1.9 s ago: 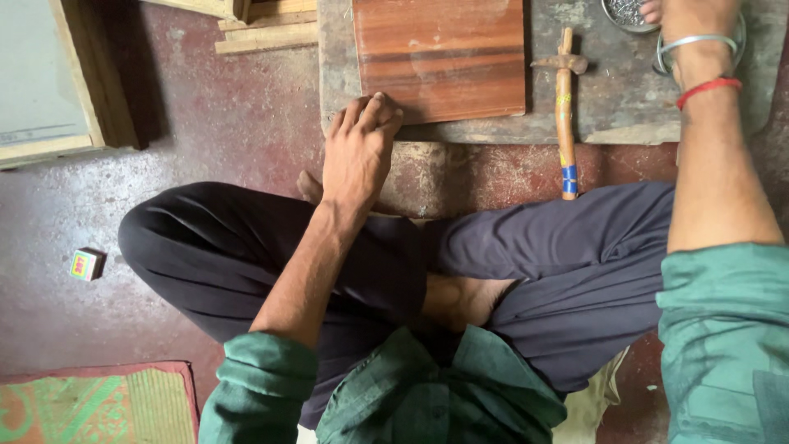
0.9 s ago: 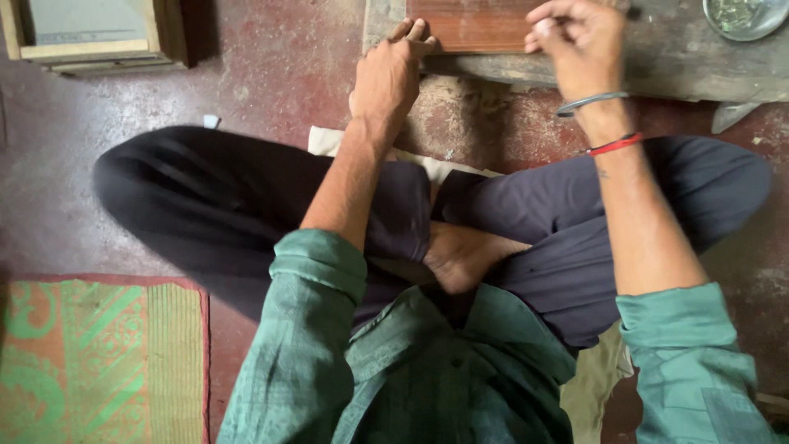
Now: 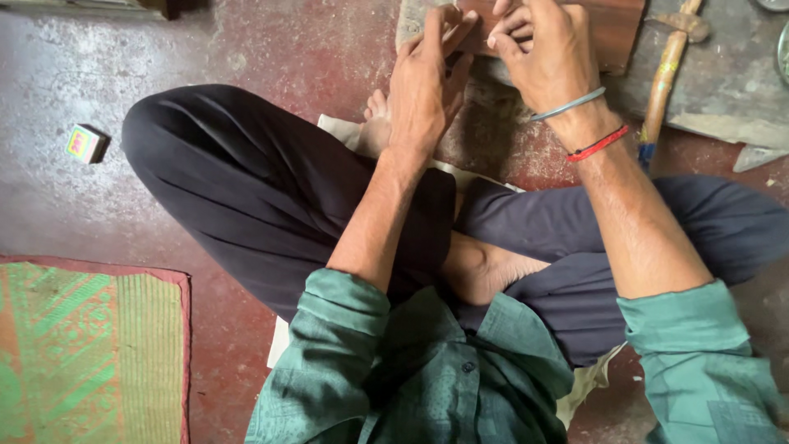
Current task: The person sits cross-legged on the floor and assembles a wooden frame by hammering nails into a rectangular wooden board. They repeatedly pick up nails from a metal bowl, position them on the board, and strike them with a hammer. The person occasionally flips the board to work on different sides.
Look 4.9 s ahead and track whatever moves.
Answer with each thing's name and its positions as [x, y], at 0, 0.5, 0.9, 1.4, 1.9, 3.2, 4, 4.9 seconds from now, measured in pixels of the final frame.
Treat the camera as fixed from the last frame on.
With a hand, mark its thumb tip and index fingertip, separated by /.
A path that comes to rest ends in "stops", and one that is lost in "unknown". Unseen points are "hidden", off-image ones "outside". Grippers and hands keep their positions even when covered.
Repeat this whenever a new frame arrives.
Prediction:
hammer with wooden handle: [664, 76] [664, 76] [664, 76] [664, 76] [664, 76] [678, 63] [529, 66] [505, 64]
small metal nail: [491, 37] [479, 41] [479, 43] [478, 47] [478, 51] stops
left hand: [466, 58]/[457, 11] [468, 53]/[464, 32] [470, 50]/[468, 38] [475, 52]/[462, 51] [475, 52]/[460, 52] [475, 55]/[473, 61] [476, 64]/[467, 65] [481, 63]/[468, 65]
right hand: [499, 34]/[502, 11] [490, 34]/[487, 15] [488, 34]/[493, 36] [486, 40]/[494, 33] [485, 42]/[493, 34] [655, 88]/[697, 53] [532, 76]/[537, 60] [516, 70]/[520, 50]

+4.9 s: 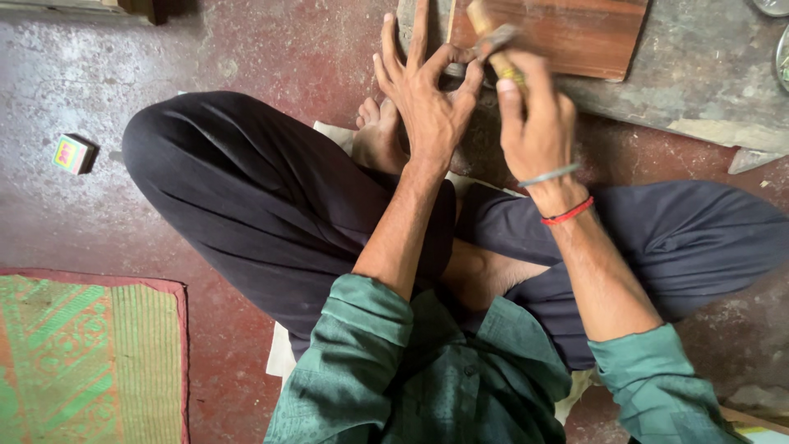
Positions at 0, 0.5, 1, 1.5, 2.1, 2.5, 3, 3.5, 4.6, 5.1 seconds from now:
hammer with wooden handle: [508, 72] [529, 58] [511, 73] [555, 92] [544, 115] [520, 81] [506, 74] [532, 79] [518, 67] [545, 78]
left hand: [478, 65]/[465, 67] [478, 64]/[463, 66] [475, 63]/[461, 65] [463, 61]/[469, 57] [470, 23]/outside [467, 21]/outside [465, 19]/outside stops
right hand: [518, 77]/[522, 55] [527, 70]/[528, 47] [515, 76]/[520, 55] [546, 105]/[556, 85] [531, 128]/[543, 106] [514, 91]/[529, 50] [507, 87]/[517, 46] [525, 89]/[528, 49] [520, 87]/[527, 48] [529, 96]/[538, 67]

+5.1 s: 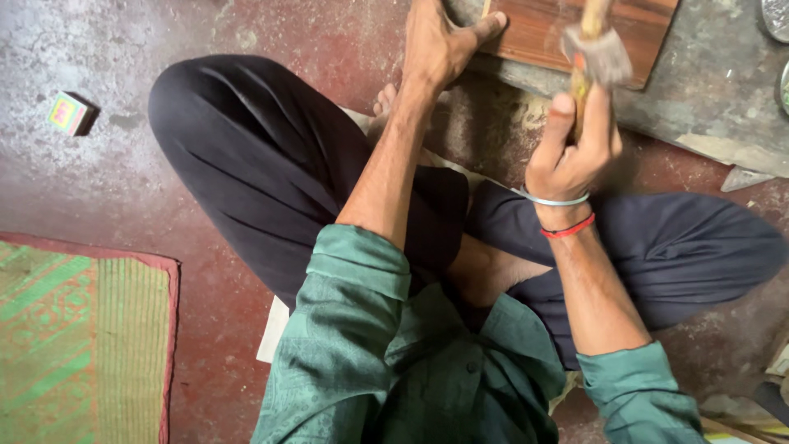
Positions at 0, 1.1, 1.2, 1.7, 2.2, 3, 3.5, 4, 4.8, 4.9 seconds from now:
hammer with wooden handle: [582, 84] [569, 64] [572, 87] [523, 80] [551, 67] [740, 170] [750, 171] outside [765, 162] [762, 165]
left hand: [497, 20]/outside [498, 21]/outside [497, 22]/outside [499, 22]/outside [500, 20]/outside [455, 28]/outside [690, 49]/[704, 18] unknown
right hand: [560, 101]/[571, 75] [555, 89]/[575, 53] [551, 99]/[565, 64] [525, 91]/[540, 56] [535, 85]/[561, 47] [786, 140]/[766, 127] [781, 157]/[768, 140] [786, 152]/outside [749, 158]/[760, 146] [746, 159]/[757, 147]

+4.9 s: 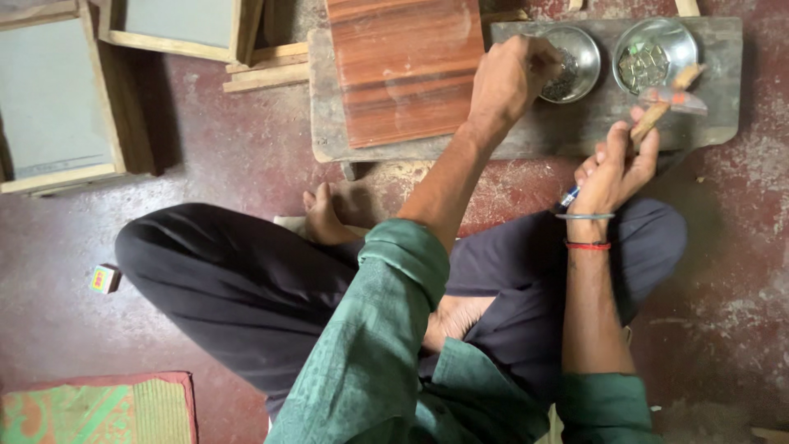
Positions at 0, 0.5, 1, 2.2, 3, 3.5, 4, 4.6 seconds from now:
hammer with wooden handle: [644, 123] [611, 114] [611, 122] [602, 119] [483, 150] [514, 140] [506, 143] [474, 135]
left hand: [551, 63]/[555, 52] [420, 125]/[418, 120] [427, 127]/[422, 119] [432, 125]/[424, 119] [429, 123]/[426, 117] [434, 134]/[426, 128] [434, 129]/[423, 132] [428, 128]/[423, 131]
right hand: [621, 124]/[633, 109] [594, 116]/[601, 99] [594, 118]/[602, 103] [583, 118]/[591, 101] [470, 155]/[471, 143] [502, 148]/[501, 131] [492, 152]/[493, 133] [468, 146]/[470, 129]

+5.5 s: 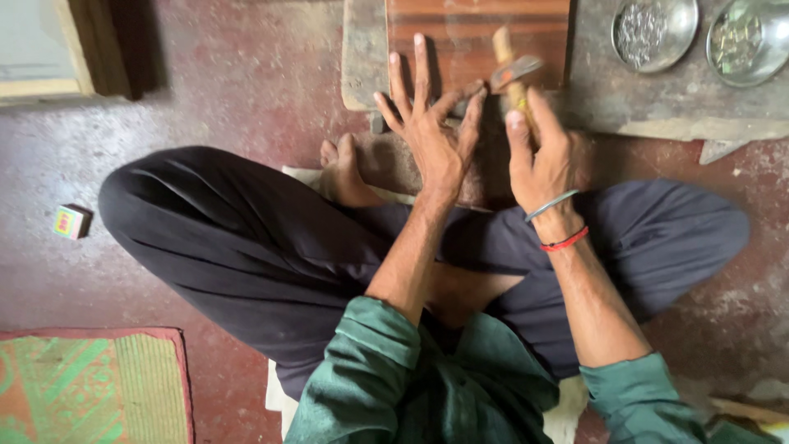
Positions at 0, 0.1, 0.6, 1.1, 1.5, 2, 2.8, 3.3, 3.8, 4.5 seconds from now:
hammer with wooden handle: [519, 99] [528, 102] [508, 108] [533, 101] [513, 108] [521, 96] [532, 111] [516, 108] [511, 96] [505, 92]
left hand: [483, 97]/[477, 92] [483, 97]/[477, 93] [484, 98]/[479, 93] [483, 99]/[478, 96] [483, 98]/[478, 96] [482, 98]/[476, 97] [436, 92]/[458, 70] [451, 95]/[453, 80] stops
right hand: [510, 115]/[521, 88] [514, 115]/[525, 89] [510, 119]/[524, 91] [515, 115]/[529, 88] [511, 120]/[526, 90] [511, 117]/[523, 86] [516, 127]/[532, 101] [511, 119]/[529, 88] [507, 114]/[520, 86] [509, 107]/[522, 81]

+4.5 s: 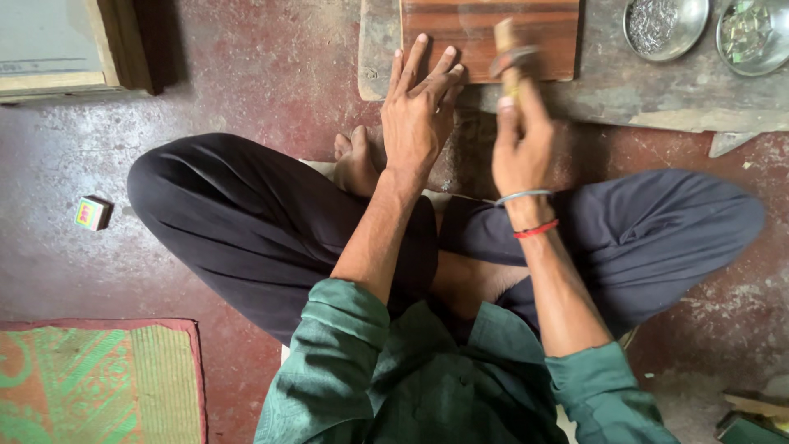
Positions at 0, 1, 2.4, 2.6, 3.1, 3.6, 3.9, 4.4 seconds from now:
hammer with wooden handle: [512, 84] [596, 79] [703, 113] [635, 121] [614, 125] [608, 114] [615, 109] [596, 109]
reddish-brown wooden board: [489, 33] [489, 33] [489, 33] [489, 33] [496, 3] [477, 15] [496, 10] [437, 127]
left hand: [457, 81]/[459, 72] [454, 81]/[458, 69] [443, 115]/[436, 99] [474, 105]/[469, 97] [459, 80]/[461, 84] [410, 117]/[415, 127] [458, 105]/[452, 119] [416, 220]/[404, 199]
right hand: [516, 99]/[529, 74] [559, 102]/[576, 70] [677, 122]/[697, 99] [635, 129]/[654, 101] [610, 132]/[628, 110] [599, 127]/[625, 99] [605, 120]/[631, 96] outside

